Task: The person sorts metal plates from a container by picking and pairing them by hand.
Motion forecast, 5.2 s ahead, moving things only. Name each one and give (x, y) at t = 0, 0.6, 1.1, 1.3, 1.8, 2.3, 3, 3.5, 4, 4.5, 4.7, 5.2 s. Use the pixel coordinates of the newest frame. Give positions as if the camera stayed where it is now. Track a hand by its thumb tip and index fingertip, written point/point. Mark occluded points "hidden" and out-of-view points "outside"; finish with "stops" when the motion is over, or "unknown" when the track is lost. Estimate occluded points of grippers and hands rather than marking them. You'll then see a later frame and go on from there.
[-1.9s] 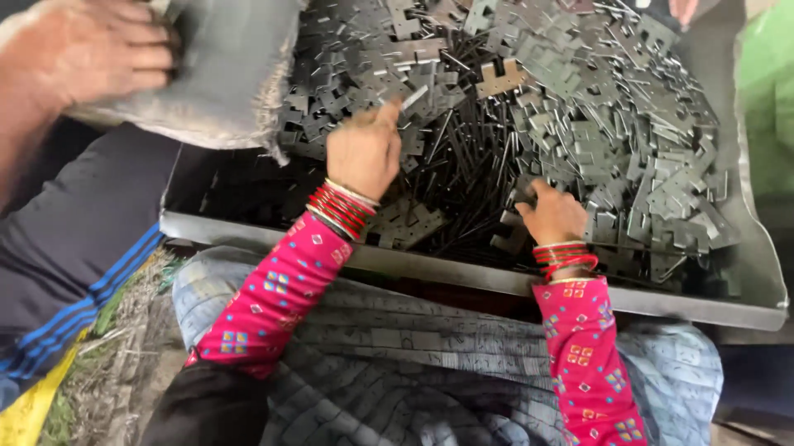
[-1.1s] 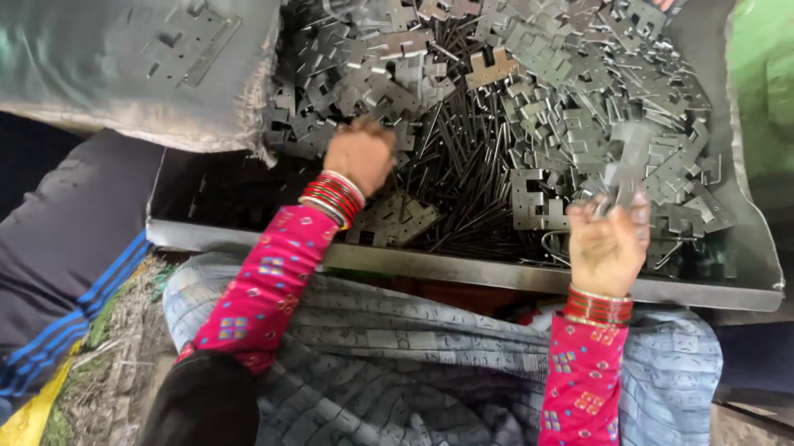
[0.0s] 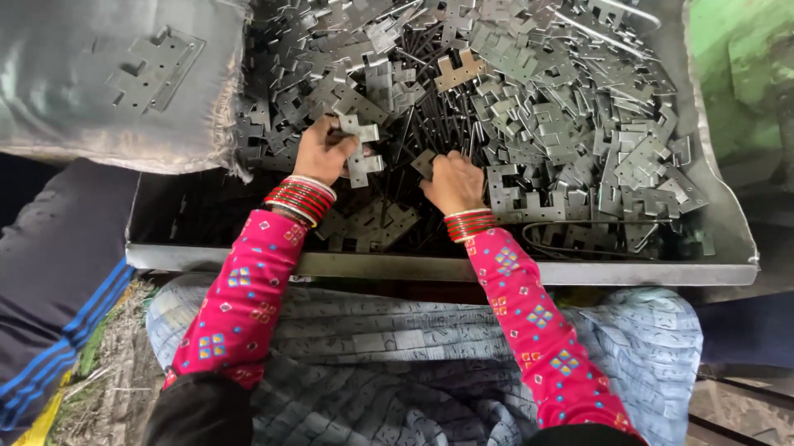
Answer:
notched steel hinge plate: (426, 164) (476, 183) (342, 86) (231, 31) (162, 69) (162, 69) (162, 69) (162, 69) hidden hidden hidden hidden
notched steel hinge plate: (360, 149) (401, 155) (342, 86) (231, 31) (162, 69) (162, 69) (162, 69) (162, 69) hidden hidden hidden hidden
notched steel hinge plate: (521, 195) (521, 195) (508, 205) (511, 204) (516, 178) (520, 161) (532, 162) (538, 191) (450, 165) (160, 28) (178, 49) (158, 77)
notched steel hinge plate: (382, 225) (382, 225) (382, 225) (382, 225) (382, 225) (391, 218) (408, 203) (403, 180) (447, 165) (159, 28) (178, 49) (158, 77)
notched steel hinge plate: hidden hidden hidden hidden hidden hidden hidden hidden (556, 207) (526, 204) (517, 210) (573, 203)
left hand: (353, 136)/(349, 129) (407, 157)/(404, 149) (329, 121)/(332, 80) (217, 75)/(209, 24) (392, 171)/(372, 164) (403, 233)/(402, 210) (405, 227)/(407, 206) (399, 191)/(391, 178) (451, 201)/(433, 164) (149, 88)/(132, 36) (204, 81)/(159, 37) (400, 221)/(396, 199)
right hand: (424, 186)/(438, 171) (468, 169)/(454, 166) (491, 178)/(530, 169) (496, 183)/(529, 172) (546, 154)/(553, 152) (505, 162)/(498, 155) (508, 158)/(506, 159) (541, 167)/(534, 169) (453, 159)/(431, 161) (504, 213)/(527, 204) (505, 219)/(522, 211) (630, 191)/(584, 183)

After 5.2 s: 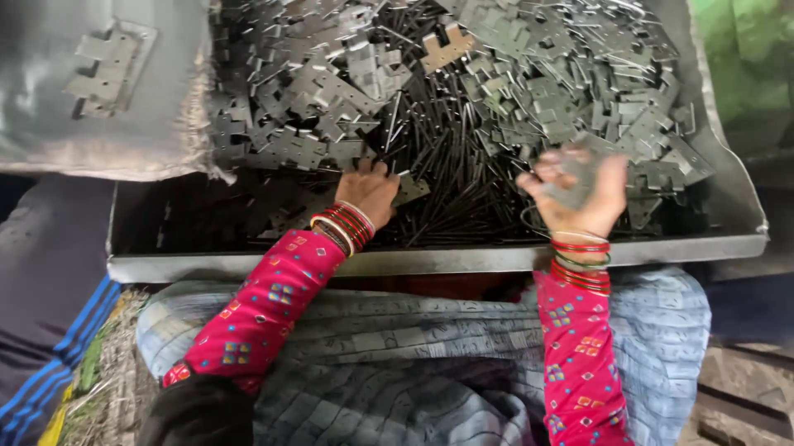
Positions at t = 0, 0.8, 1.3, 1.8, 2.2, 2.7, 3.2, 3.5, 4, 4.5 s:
notched steel hinge plate: (571, 180) (435, 203) (520, 181) (413, 154) (63, 42) (65, 79) (65, 79) (65, 79) (65, 79) hidden
notched steel hinge plate: (407, 188) (416, 163) (340, 112) (408, 158) (65, 42) (65, 79) (65, 79) (65, 79) (65, 79) hidden
notched steel hinge plate: hidden hidden hidden hidden (558, 180) (553, 181) (605, 181) (519, 168) (530, 169) (448, 184)
notched steel hinge plate: hidden hidden hidden hidden hidden hidden hidden (352, 179) (340, 169) (448, 184)
left hand: (394, 208)/(390, 186) (394, 169)/(389, 168) (329, 91)/(330, 86) (391, 163)/(399, 148) (91, 53)/(69, 30) (265, 104)/(268, 84) (351, 227)/(328, 198) (358, 196)/(342, 182) (324, 140)/(323, 125) (437, 205)/(421, 164)
right hand: (630, 163)/(582, 157) (450, 221)/(441, 202) (526, 152)/(512, 149) (451, 182)/(449, 153) (543, 197)/(572, 187) (574, 172)/(582, 169) (625, 183)/(626, 164) (482, 157)/(477, 161) (499, 152)/(495, 152) (450, 162)/(434, 175)

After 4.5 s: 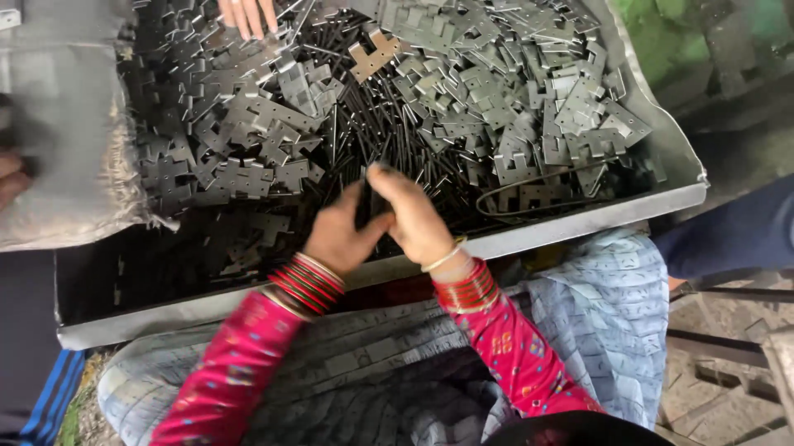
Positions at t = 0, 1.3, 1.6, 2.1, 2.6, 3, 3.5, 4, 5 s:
notched steel hinge plate: (370, 198) outside stops
notched steel hinge plate: (370, 198) outside stops
notched steel hinge plate: hidden (506, 140) (457, 184) (353, 180) (465, 163) (435, 188) (343, 176) (238, 100) outside
notched steel hinge plate: hidden hidden hidden hidden (340, 207) (320, 163) (343, 176) (238, 100) outside
notched steel hinge plate: hidden hidden hidden hidden hidden hidden hidden (521, 164) (443, 183)
notched steel hinge plate: hidden hidden hidden (322, 221) (322, 221) (322, 221) (322, 221) (322, 221) (339, 223)
left hand: (383, 217)/(360, 180) (309, 191)/(313, 173) (306, 192)/(301, 176) (294, 217)/(285, 211) (328, 218)/(319, 194) (306, 168)/(305, 161) (334, 191)/(340, 173) (222, 144)/(219, 124) (320, 222)/(321, 205)
right hand: (388, 173)/(378, 187) (535, 159)/(544, 153) (448, 180)/(433, 176) (370, 184)/(361, 178) (471, 129)/(463, 133) (424, 170)/(407, 164) (414, 187)/(437, 157) (517, 158)/(523, 164) (426, 182)/(418, 180)

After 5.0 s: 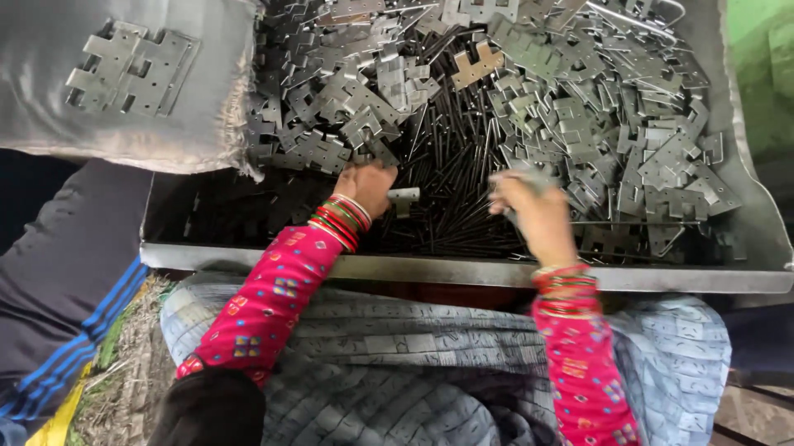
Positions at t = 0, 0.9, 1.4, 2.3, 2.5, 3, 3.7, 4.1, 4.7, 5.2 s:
notched steel hinge plate: (521, 186) (525, 186) (441, 165) (424, 163) (394, 105) (39, 35) hidden hidden hidden hidden
notched steel hinge plate: (401, 201) (392, 137) (437, 164) (422, 164) (390, 106) (35, 36) hidden hidden hidden hidden
notched steel hinge plate: hidden hidden hidden hidden hidden (509, 144) (568, 168) (452, 185) (417, 170) (449, 181)
notched steel hinge plate: hidden hidden hidden hidden hidden hidden hidden (347, 171) (322, 123) (411, 165)
left hand: (382, 195)/(386, 179) (381, 134)/(380, 133) (423, 192)/(425, 166) (406, 182)/(413, 156) (360, 149)/(373, 112) (38, 76)/(28, 48) (333, 198)/(341, 184) (337, 187)/(334, 174) (313, 113)/(307, 115) (421, 175)/(418, 170)
right hand: (506, 181)/(495, 178) (536, 159)/(523, 159) (454, 176)/(443, 169) (491, 154)/(511, 144) (489, 154)/(509, 146) (491, 156)/(504, 150) (604, 160)/(584, 155) (451, 168)/(434, 172) (400, 176)/(405, 169) (453, 166)/(440, 165)

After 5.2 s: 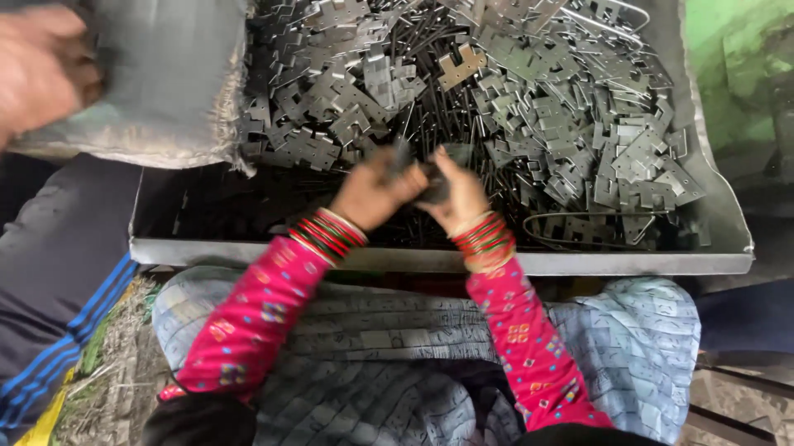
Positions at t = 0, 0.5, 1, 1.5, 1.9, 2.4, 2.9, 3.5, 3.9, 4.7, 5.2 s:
notched steel hinge plate: (437, 176) (236, 20) (130, 58) (130, 58) (130, 58) (130, 58) (130, 58) (130, 58) hidden hidden hidden
notched steel hinge plate: (399, 161) (236, 20) (130, 58) (130, 58) (130, 58) (130, 58) (130, 58) (130, 58) hidden hidden hidden
notched steel hinge plate: hidden hidden (493, 149) (464, 190) (442, 200) (453, 174) (485, 183) (446, 185) (418, 173) (136, 42) (126, 59)
notched steel hinge plate: hidden hidden hidden (357, 132) (394, 154) (350, 155) (361, 170) (337, 135) (411, 173) (136, 42) (126, 59)
notched steel hinge plate: hidden hidden hidden hidden hidden hidden hidden hidden (475, 181) (435, 197) (509, 158)
left hand: (409, 170)/(407, 165) (228, 74)/(222, 31) (284, 100)/(276, 82) (373, 165)/(387, 157) (388, 134)/(380, 132) (349, 167)/(337, 159) (364, 176)/(355, 155) (341, 117)/(346, 115) (409, 188)/(402, 168) (163, 66)/(103, 16) (353, 135)/(338, 99)
right hand: (440, 162)/(428, 161) (482, 152)/(501, 143) (483, 152)/(497, 147) (466, 183)/(473, 178) (439, 225)/(441, 199) (439, 201)/(454, 186) (499, 149)/(480, 157) (430, 181)/(417, 175) (441, 153)/(408, 161) (427, 215)/(438, 197) (566, 142)/(519, 151)

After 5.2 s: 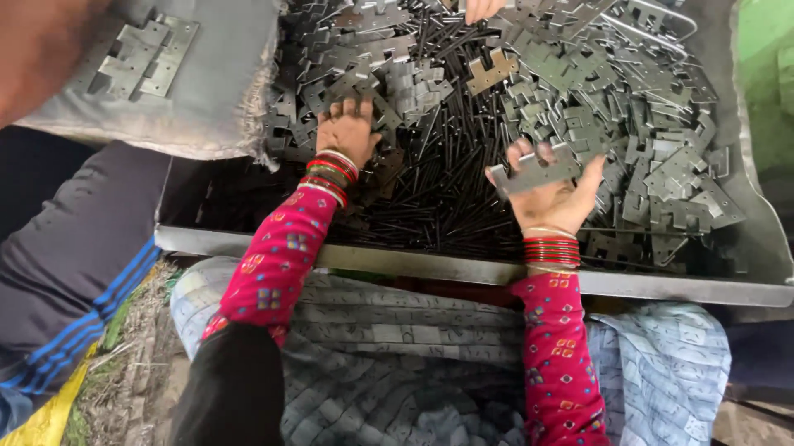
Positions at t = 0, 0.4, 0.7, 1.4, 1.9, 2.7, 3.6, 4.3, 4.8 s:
notched steel hinge plate: (536, 171) (463, 164) (413, 195) (412, 199) (507, 159) (315, 37) (156, 34) (156, 34) hidden
notched steel hinge plate: hidden hidden hidden (388, 96) (375, 102) (315, 37) (156, 34) (156, 34) hidden
notched steel hinge plate: hidden hidden hidden (460, 151) (460, 151) (452, 154) (532, 148) (405, 167) (520, 146)
notched steel hinge plate: hidden hidden hidden hidden hidden hidden hidden (372, 179) (381, 103)
left hand: (377, 138)/(364, 101) (358, 97)/(358, 97) (365, 139)/(352, 105) (393, 134)/(395, 121) (347, 101)/(333, 74) (301, 88)/(311, 36) (338, 152)/(344, 137) (373, 162)/(367, 157) (372, 103)/(366, 91)
right hand: (599, 158)/(548, 165) (450, 169)/(463, 157) (427, 196)/(423, 188) (412, 212)/(417, 199) (504, 141)/(490, 139) (432, 191)/(445, 171) (571, 140)/(568, 128) (409, 175)/(421, 168) (517, 125)/(507, 133)

